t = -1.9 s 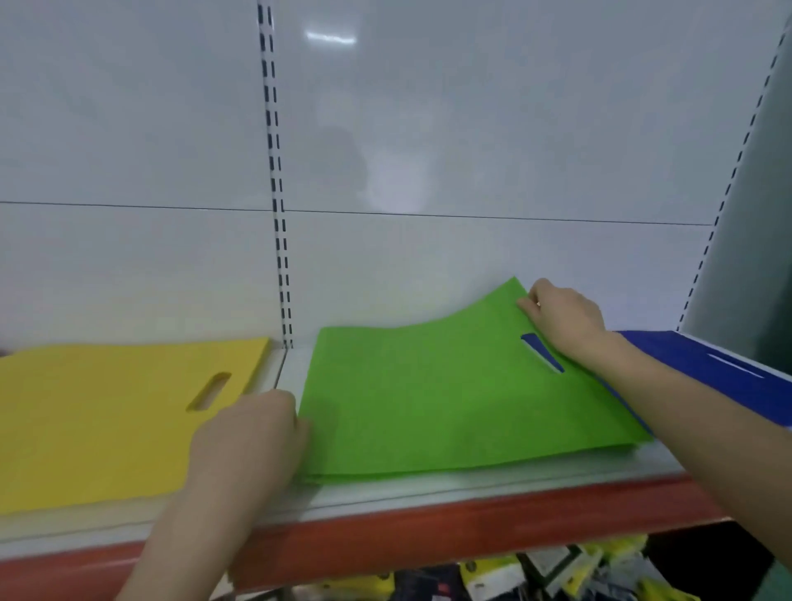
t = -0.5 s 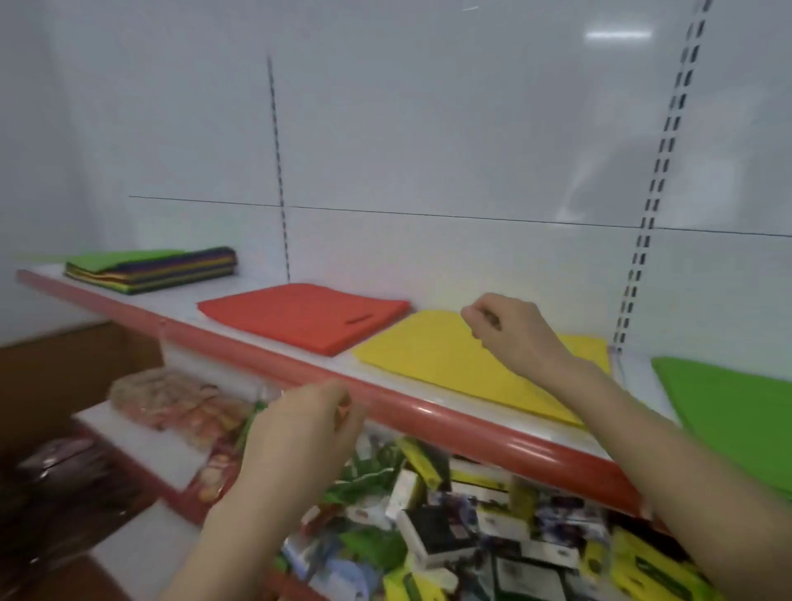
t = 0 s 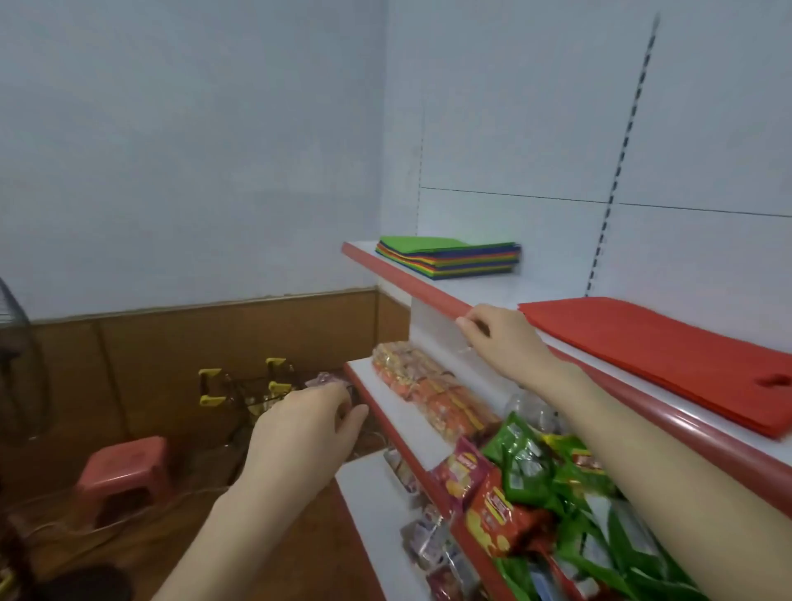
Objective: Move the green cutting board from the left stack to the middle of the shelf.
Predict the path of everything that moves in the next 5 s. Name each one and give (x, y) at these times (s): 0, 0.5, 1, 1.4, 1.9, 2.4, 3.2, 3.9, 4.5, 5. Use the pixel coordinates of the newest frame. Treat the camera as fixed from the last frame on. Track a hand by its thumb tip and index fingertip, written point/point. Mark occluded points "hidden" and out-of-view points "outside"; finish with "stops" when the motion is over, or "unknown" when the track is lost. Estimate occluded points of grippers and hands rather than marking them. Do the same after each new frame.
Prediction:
green bag with cut-out handle: (423, 244) (423, 244) (423, 244) (423, 244) (423, 244) (413, 235) (406, 247) (622, 474) hidden hidden
left hand: (372, 389)/(360, 395) (312, 285)/(306, 288) (344, 252)/(338, 259) (368, 236)/(364, 243) (396, 247)/(388, 240) (406, 238)/(398, 239) (386, 228)/(390, 239) (544, 326)/(540, 334) outside unknown
right hand: (458, 316)/(466, 337) (353, 253)/(360, 267) (378, 234)/(383, 245) (412, 217)/(417, 226) (488, 235)/(500, 239) (494, 224)/(502, 224) (479, 224)/(489, 234) outside unknown

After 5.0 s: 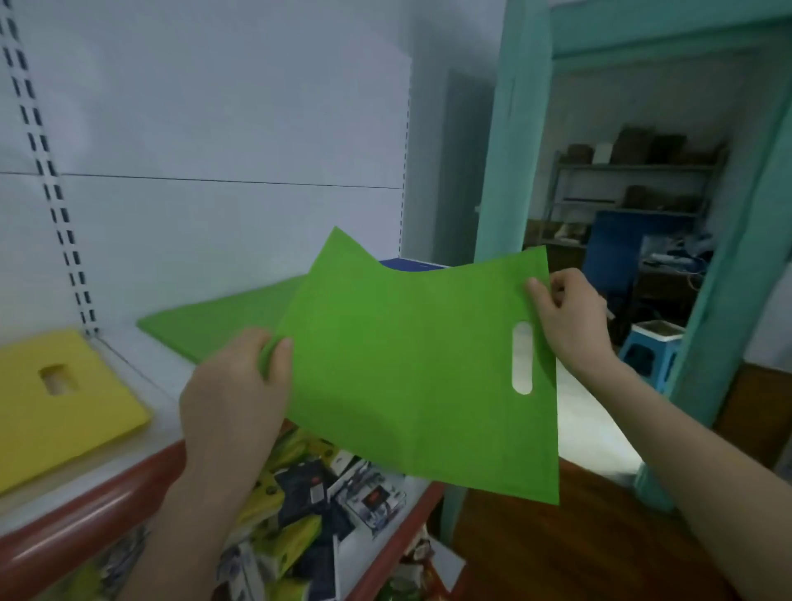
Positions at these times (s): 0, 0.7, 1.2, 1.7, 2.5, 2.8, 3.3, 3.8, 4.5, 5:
green bag with cut-out handle: (418, 366) (313, 318) (290, 331) (285, 330) hidden hidden hidden hidden hidden hidden
left hand: (287, 338)/(271, 351) (210, 330)/(192, 357) (213, 346)/(202, 364) (209, 350)/(184, 364) unknown
right hand: (530, 274)/(538, 282) (354, 229)/(360, 236) (306, 262)/(316, 265) (310, 265)/(319, 261) unknown

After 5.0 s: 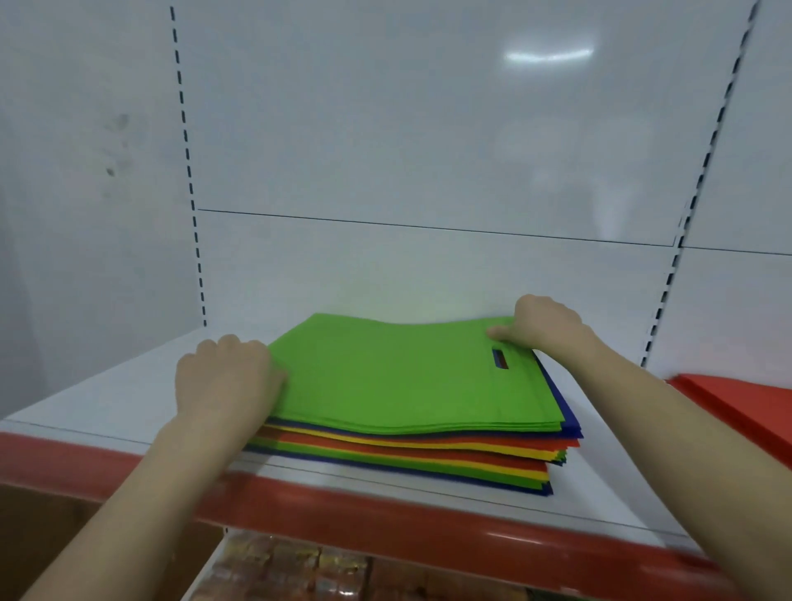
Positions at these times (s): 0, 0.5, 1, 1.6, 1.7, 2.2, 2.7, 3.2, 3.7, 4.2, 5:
green bag with cut-out handle: (406, 372) (368, 376) (448, 429) outside hidden hidden hidden hidden outside outside outside
left hand: (280, 356)/(250, 350) (227, 358)/(191, 370) (256, 399)/(241, 414) outside outside outside unknown
right hand: (490, 327)/(522, 329) (475, 280)/(492, 280) (669, 328)/(682, 342) unknown

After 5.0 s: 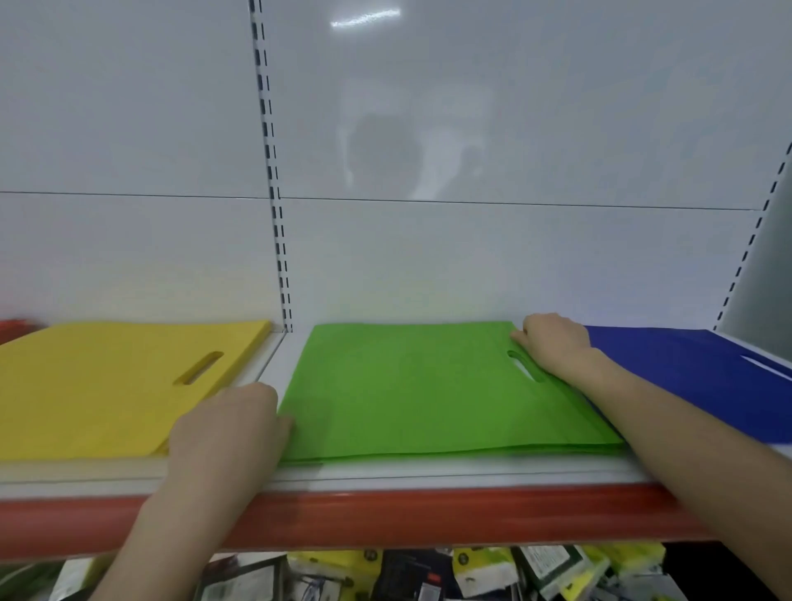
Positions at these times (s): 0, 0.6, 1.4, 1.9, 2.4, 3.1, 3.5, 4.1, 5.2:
green bag with cut-out handle: (433, 387) (365, 371) stops
left hand: (290, 393)/(268, 405) (16, 441)/(22, 432) unknown
right hand: (516, 327)/(530, 332) (253, 279)/(272, 303) unknown

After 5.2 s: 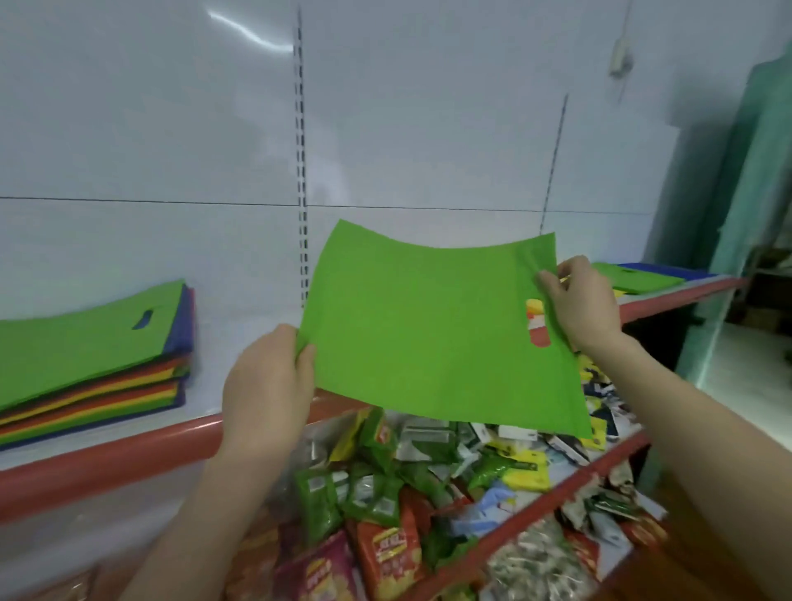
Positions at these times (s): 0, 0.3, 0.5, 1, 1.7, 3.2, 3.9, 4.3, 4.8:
green bag with cut-out handle: (436, 332) (584, 342) (642, 357) (719, 328) (741, 294) (612, 284) (619, 278) stops
left hand: (305, 348)/(293, 356) (478, 336)/(478, 345) (550, 333)/(549, 339) (645, 300)/(641, 301) (695, 278)/(686, 281) (605, 287)/(597, 289) (638, 273)/(625, 278) (658, 339)/(644, 353) (743, 561)/(717, 587)
right hand: (541, 268)/(557, 272) (687, 289)/(701, 299) (746, 309)/(762, 319) outside outside (608, 266)/(607, 268) (607, 241)/(610, 250) (584, 274)/(579, 287) (531, 423)/(540, 431)

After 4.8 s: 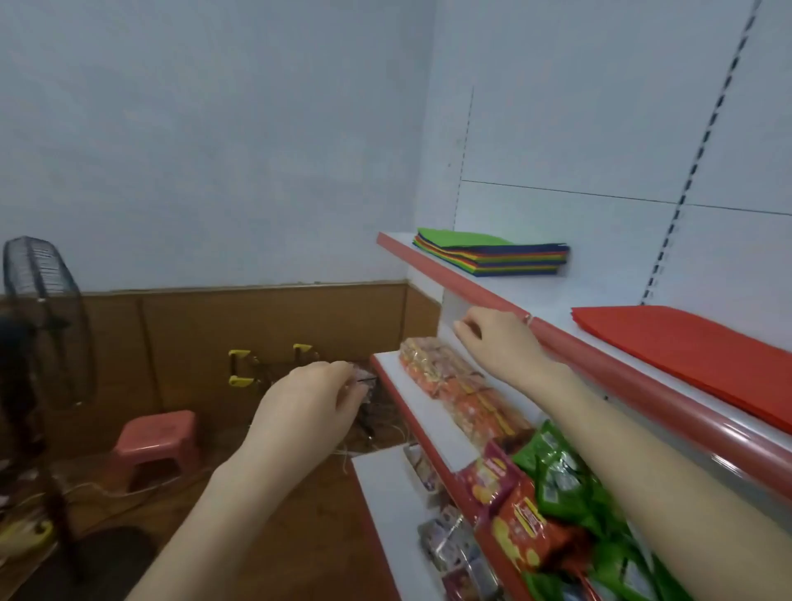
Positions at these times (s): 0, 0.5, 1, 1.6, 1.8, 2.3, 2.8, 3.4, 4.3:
green bag with cut-out handle: (460, 238) (460, 238) (460, 238) (460, 238) (460, 238) (465, 237) (434, 220) (462, 272) outside
left hand: (366, 372)/(363, 371) (339, 261)/(337, 263) (383, 237)/(383, 241) (435, 224)/(438, 229) (443, 224)/(444, 226) (448, 233)/(439, 233) (419, 220)/(417, 222) (450, 255)/(445, 255) outside
right hand: (456, 317)/(467, 340) (383, 248)/(385, 257) (410, 226)/(413, 235) (502, 223)/(510, 230) (540, 233)/(546, 237) (553, 231)/(553, 235) (521, 202)/(521, 213) (566, 278)/(578, 303) unknown

